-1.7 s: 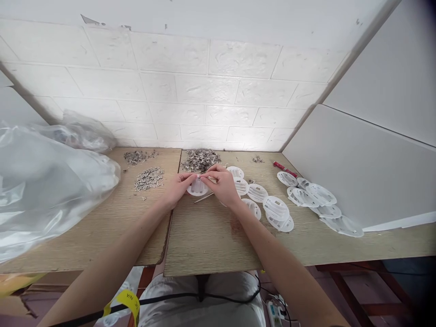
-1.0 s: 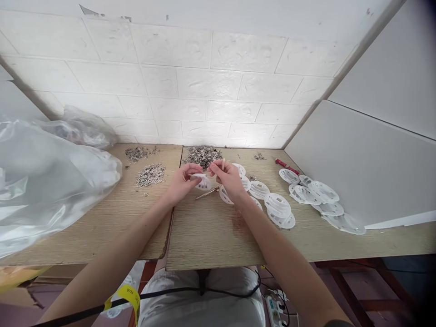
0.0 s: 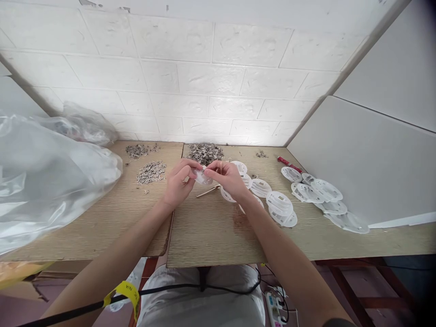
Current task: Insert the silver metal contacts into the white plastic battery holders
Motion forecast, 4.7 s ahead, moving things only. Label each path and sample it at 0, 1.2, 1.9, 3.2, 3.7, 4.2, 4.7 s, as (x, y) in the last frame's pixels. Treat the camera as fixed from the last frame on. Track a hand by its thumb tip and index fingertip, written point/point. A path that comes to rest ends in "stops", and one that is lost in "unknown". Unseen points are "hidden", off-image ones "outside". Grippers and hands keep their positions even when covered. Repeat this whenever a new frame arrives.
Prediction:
white round plastic battery holder: (203, 176) (200, 174) (202, 176) (203, 182) stops
thin wooden stick: hidden (216, 175) (227, 157) (218, 173) (217, 173) hidden hidden
left hand: (197, 172)/(193, 182) (196, 171)/(197, 179) (199, 172)/(199, 171) (206, 173)/(206, 174) stops
right hand: (203, 170)/(205, 174) (205, 170)/(205, 175) (214, 160)/(215, 165) (208, 173)/(209, 176) (207, 174)/(211, 180) (205, 176)/(207, 179) (204, 175)/(205, 177)

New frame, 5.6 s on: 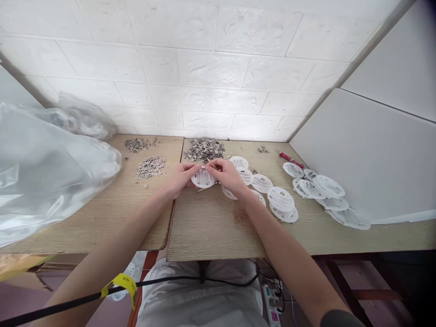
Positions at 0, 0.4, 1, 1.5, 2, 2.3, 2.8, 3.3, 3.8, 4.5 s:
white round plastic battery holder: (203, 177) (202, 180) (202, 181) (208, 166) (201, 162) (200, 166) stops
thin wooden stick: hidden (212, 162) (212, 161) (224, 158) (213, 164) stops
left hand: (206, 165)/(206, 170) (208, 169)/(207, 171) (208, 172)/(206, 173) (207, 169)/(210, 158) (197, 155)/(203, 160) (198, 155)/(205, 164) stops
right hand: (206, 167)/(208, 170) (204, 169)/(207, 168) (205, 169)/(206, 168) (212, 160)/(215, 158) (211, 165)/(205, 166) (208, 168)/(203, 168) (208, 166)/(206, 171) stops

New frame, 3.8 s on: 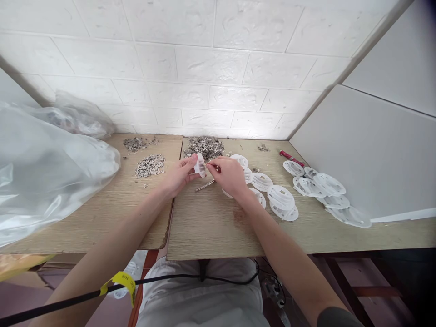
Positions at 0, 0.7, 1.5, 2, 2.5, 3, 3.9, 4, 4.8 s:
white round plastic battery holder: (200, 164) (202, 166) (202, 165) (203, 166) (204, 167) (203, 166) (203, 163) (205, 164) (198, 175)
left hand: (196, 154)/(204, 165) (199, 156)/(205, 163) (199, 156)/(205, 160) (201, 160)/(202, 159) (203, 162)/(204, 160) (203, 160)/(205, 162) (198, 155)/(205, 159) (201, 160)/(205, 156) (198, 169)/(197, 168)
right hand: (209, 164)/(207, 171) (209, 166)/(208, 171) (212, 169)/(206, 171) (212, 168)/(206, 171) (214, 169)/(208, 173) (212, 169)/(208, 175) (212, 163)/(209, 165) (212, 161)/(210, 162) (202, 165)/(202, 167)

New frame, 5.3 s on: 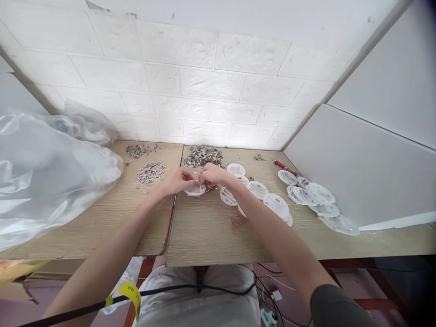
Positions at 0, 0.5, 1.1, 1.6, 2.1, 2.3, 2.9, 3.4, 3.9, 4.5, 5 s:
white round plastic battery holder: (196, 188) (195, 191) (196, 189) (196, 189) (197, 190) (197, 190) (196, 191) (196, 191) (197, 188) (197, 173) (198, 175)
thin wooden stick: hidden hidden (206, 178) (206, 179) (207, 180) (206, 180) (208, 177) (207, 175) (207, 179) (208, 173) (210, 169)
small silver metal contact: hidden hidden hidden hidden hidden (164, 166) (174, 161) (198, 175) hidden hidden hidden
left hand: (196, 183)/(194, 186) (196, 186)/(192, 187) (160, 164)/(165, 164) (163, 166)/(165, 168) (163, 165)/(165, 167) (162, 166)/(165, 165) (174, 164)/(175, 163) (199, 178)/(199, 169) (197, 198)/(201, 176) (195, 171)/(196, 161) (196, 170)/(199, 166)
right hand: (199, 184)/(203, 182) (202, 186)/(203, 186) (203, 180)/(207, 186) (204, 180)/(206, 187) (203, 180)/(207, 189) (203, 180)/(207, 189) (204, 176)/(208, 185) (200, 175)/(208, 182) (202, 178)/(206, 184) (202, 173)/(204, 178) (206, 169)/(208, 175)

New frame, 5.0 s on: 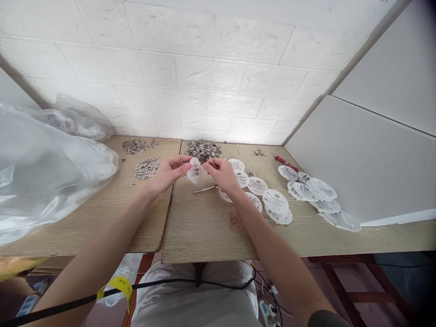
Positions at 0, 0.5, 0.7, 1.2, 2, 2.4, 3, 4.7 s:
white round plastic battery holder: (194, 171) (197, 172) (198, 171) (199, 172) (196, 168) (187, 164) (179, 165) (184, 170)
slim metal rod tool: (206, 189) (206, 189) (206, 189) (206, 189) (206, 189) (206, 189) (201, 189) (198, 173)
left hand: (192, 166)/(196, 161) (195, 168)/(198, 163) (196, 168)/(199, 162) (200, 170)/(198, 163) (192, 159)/(198, 160) (182, 152)/(189, 157) (174, 153)/(183, 154) (180, 155)/(186, 164)
right hand: (204, 164)/(206, 170) (204, 164)/(207, 171) (204, 164)/(210, 171) (203, 164)/(206, 175) (204, 162)/(202, 170) (209, 174)/(202, 173) (200, 190)/(200, 190) (196, 172)/(200, 180)

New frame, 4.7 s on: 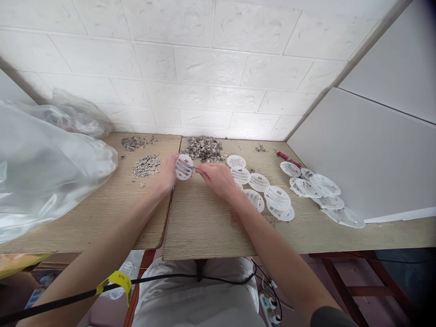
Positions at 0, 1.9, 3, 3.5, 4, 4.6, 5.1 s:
left hand: (179, 152)/(186, 161) (179, 152)/(183, 163) (182, 154)/(187, 170) (180, 152)/(188, 164) (181, 152)/(187, 163) (181, 155)/(184, 170) (183, 156)/(188, 172)

